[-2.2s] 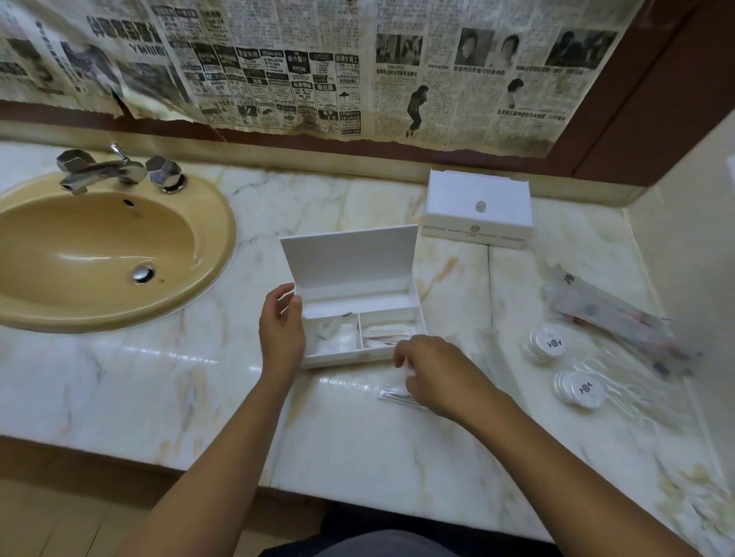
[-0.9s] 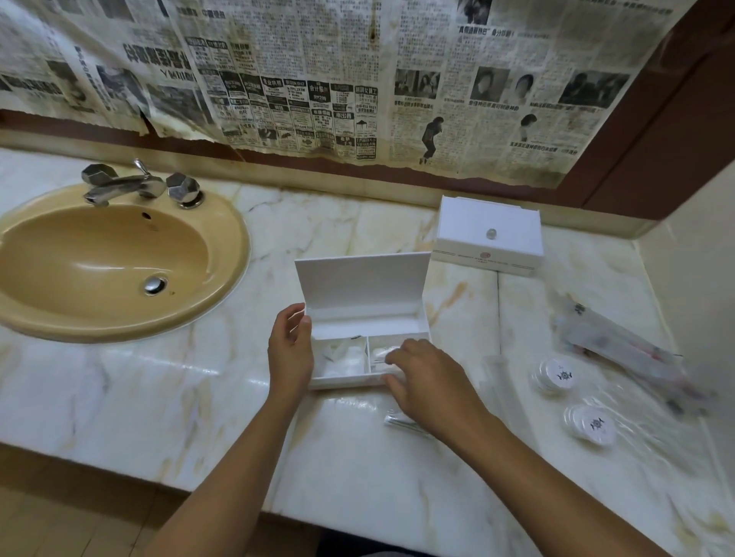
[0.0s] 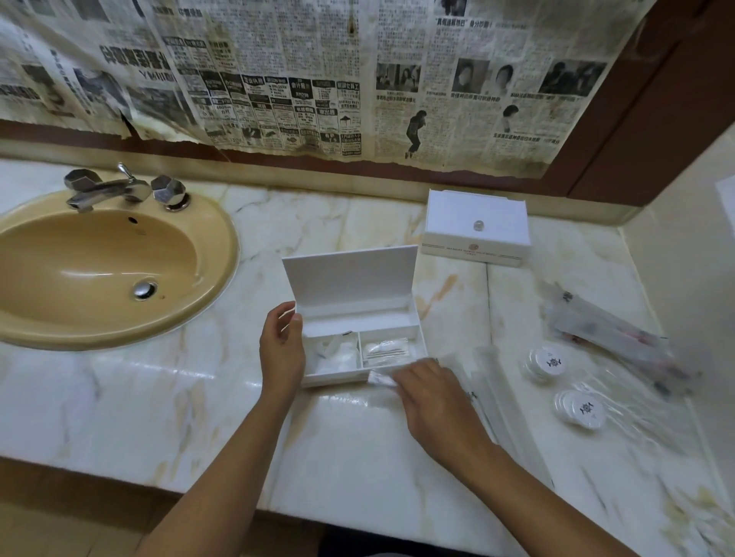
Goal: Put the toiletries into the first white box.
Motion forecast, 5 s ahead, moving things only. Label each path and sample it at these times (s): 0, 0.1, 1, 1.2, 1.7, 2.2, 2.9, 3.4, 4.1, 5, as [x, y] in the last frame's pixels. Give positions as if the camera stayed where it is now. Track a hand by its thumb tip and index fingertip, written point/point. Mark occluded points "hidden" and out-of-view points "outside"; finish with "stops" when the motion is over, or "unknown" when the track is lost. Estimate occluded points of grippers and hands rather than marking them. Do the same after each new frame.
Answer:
small cotton swab packet: [387, 378] [384, 356] [382, 352] [388, 353] stops
long frosted toiletry packet: [508, 408] [508, 408] [508, 408] [502, 386] [495, 362] [482, 351] [313, 284] [377, 310] [383, 314] [356, 324]
long frosted packet with logo: hidden hidden hidden [482, 425] [482, 425] [482, 425] hidden hidden hidden [457, 391]
right hand: [408, 403]/[394, 393] [409, 377]/[393, 367] [403, 335]/[393, 326] [465, 343]/[456, 324] [492, 377]/[488, 366] [504, 360]/[490, 362] [340, 294]/[340, 304] [305, 323]/[327, 334] [320, 313]/[328, 305] [472, 408]/[476, 405]

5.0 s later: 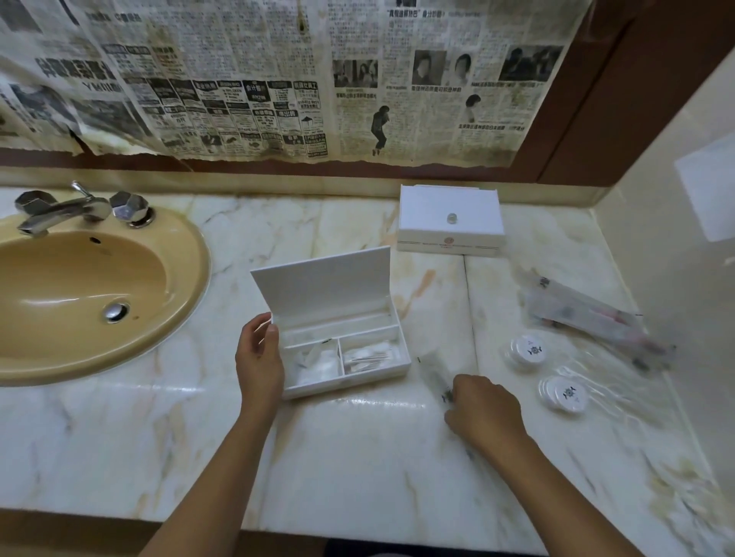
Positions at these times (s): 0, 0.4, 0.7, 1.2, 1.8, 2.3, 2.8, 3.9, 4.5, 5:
long frosted packet with logo: [442, 388] [443, 344] [367, 287] [301, 326] [364, 323] [335, 328] [335, 328] hidden hidden hidden
long frosted toiletry packet: hidden [448, 415] [448, 415] [448, 415] [448, 415] [448, 415] [435, 366] [298, 330] [354, 318] [325, 330]
right hand: [457, 405]/[460, 402] [457, 362]/[459, 365] [385, 304]/[385, 309] [314, 322]/[307, 322] [280, 340]/[307, 348] [445, 360]/[451, 356] [454, 380]/[453, 384] [309, 329]/[311, 339] [285, 330]/[323, 348] [336, 317]/[337, 303]

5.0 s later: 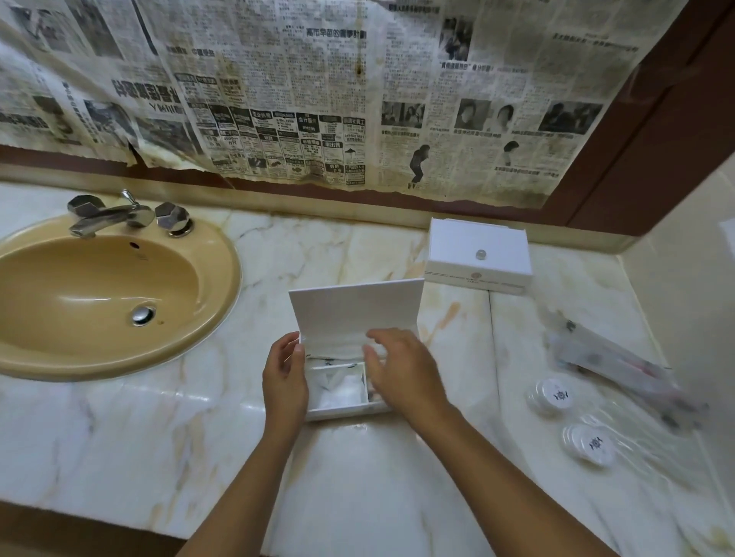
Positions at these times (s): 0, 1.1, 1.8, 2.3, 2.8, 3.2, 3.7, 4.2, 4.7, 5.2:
long frosted toiletry packet: [491, 431] [479, 364] [377, 343] [384, 348] [384, 347] [381, 346] [398, 345] hidden hidden hidden
left hand: [298, 345]/[299, 334] [297, 346]/[299, 333] [298, 348]/[301, 334] [296, 346]/[299, 333] [297, 346]/[299, 334] [297, 347]/[300, 335] [298, 347]/[300, 334] [283, 347]/[302, 338] [293, 348]/[303, 339] [308, 370]/[299, 351]
right hand: [367, 344]/[367, 330] [475, 358]/[468, 369] [334, 356]/[323, 351] [309, 372]/[324, 363] [291, 359]/[304, 378] [302, 357]/[318, 380] [320, 328]/[320, 330] [377, 315]/[360, 312] [374, 388]/[373, 379] [397, 357]/[423, 331]

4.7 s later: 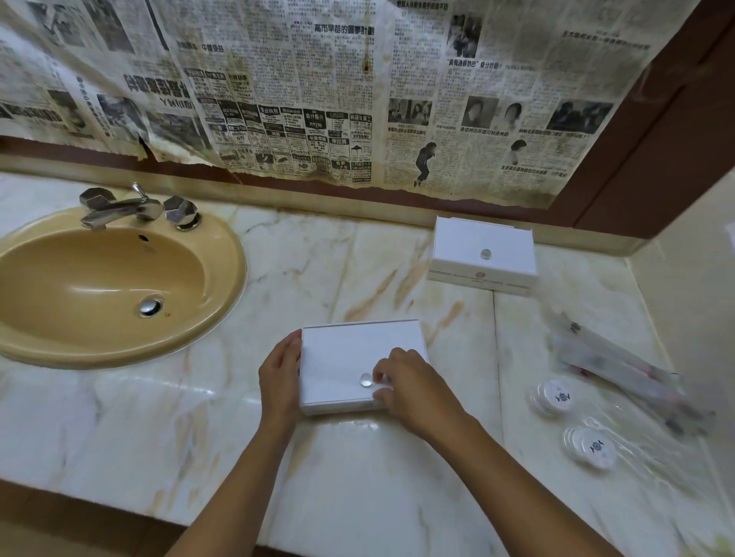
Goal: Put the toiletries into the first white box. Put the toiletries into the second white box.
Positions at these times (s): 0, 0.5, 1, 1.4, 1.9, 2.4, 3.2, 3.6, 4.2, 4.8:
white hinged box: [361, 366] [361, 364] [348, 268] [346, 235] stops
white hinged box: [483, 254] [483, 254] [483, 254] [483, 254] [483, 254] [483, 254] [477, 253] [462, 284] [439, 410] [434, 419]
left hand: [296, 342]/[306, 334] [310, 364]/[301, 345] [303, 260]/[302, 245] [307, 228]/[310, 217] [308, 226]/[309, 217] [343, 218]/[341, 202] [445, 244]/[439, 242] [418, 279]/[426, 270] [391, 413]/[399, 394] [377, 404]/[368, 380]
right hand: [374, 384]/[374, 375] [398, 354]/[425, 329] [386, 262]/[410, 248] [380, 227]/[403, 216] [377, 231]/[401, 220] [441, 214]/[452, 206] [511, 254]/[534, 248] [497, 288]/[524, 272] [473, 431]/[498, 403] [434, 444]/[449, 426]

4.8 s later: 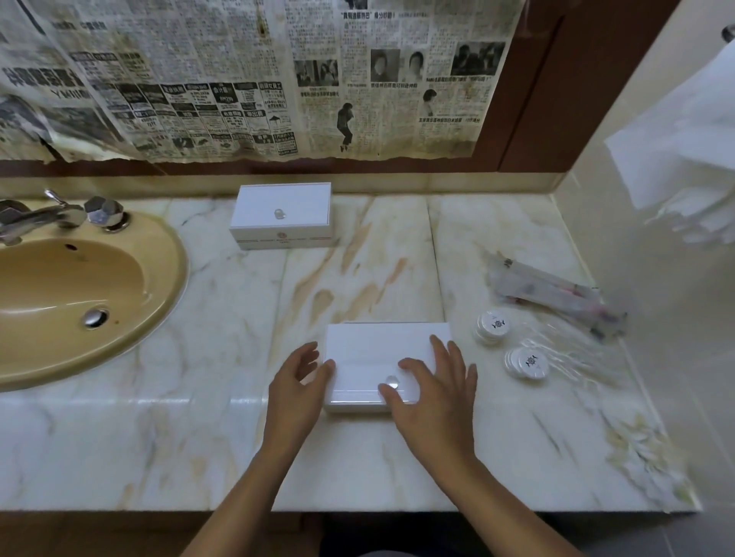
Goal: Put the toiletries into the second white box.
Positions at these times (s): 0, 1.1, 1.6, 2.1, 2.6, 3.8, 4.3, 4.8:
white hinged box: [385, 364] [389, 360] [389, 351] stops
round white wrapped soap: [495, 324] [495, 324] [491, 319] [488, 314] [447, 295] [336, 383] [342, 384] [342, 384]
left hand: [328, 360]/[318, 341] [342, 310]/[349, 316] [339, 304]/[345, 303] [338, 306]/[343, 301] [338, 305]/[344, 306] [335, 311]/[341, 329] [335, 313]/[336, 327] [335, 313]/[336, 332]
right hand: [384, 384]/[396, 367] [406, 247]/[401, 251] [488, 305]/[496, 287] [486, 317]/[489, 301] [436, 292]/[464, 301] [339, 374]/[345, 383] [409, 299]/[409, 309] [484, 322]/[488, 300]

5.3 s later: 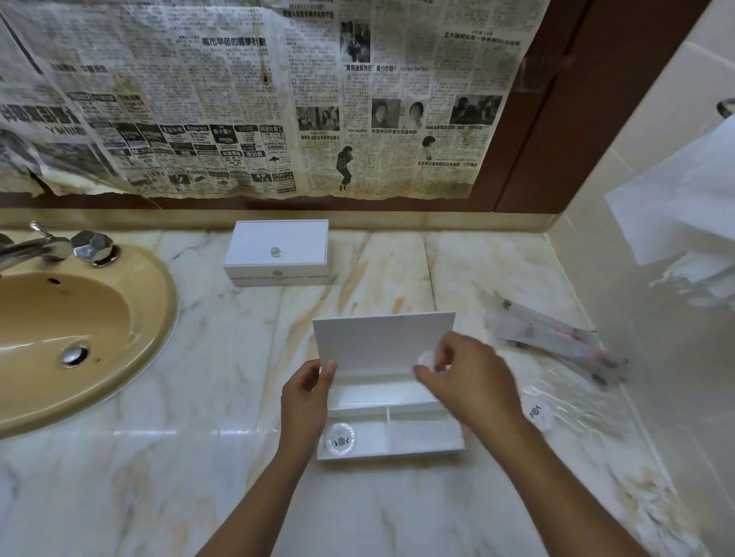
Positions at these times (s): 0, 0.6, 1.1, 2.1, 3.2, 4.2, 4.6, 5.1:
round white wrapped soap: [427, 362] [335, 437] [332, 436] [339, 437] hidden hidden hidden hidden
round white wrapped soap: hidden [486, 372] [486, 372] [490, 367] [334, 437] [333, 438] [338, 434] [338, 434]
right hand: [419, 364]/[442, 367] [320, 435]/[341, 437] [333, 427]/[347, 445] [488, 372]/[493, 352] [332, 434]/[351, 438] [333, 418]/[348, 432] [475, 341]/[473, 346] [489, 371]/[490, 363]

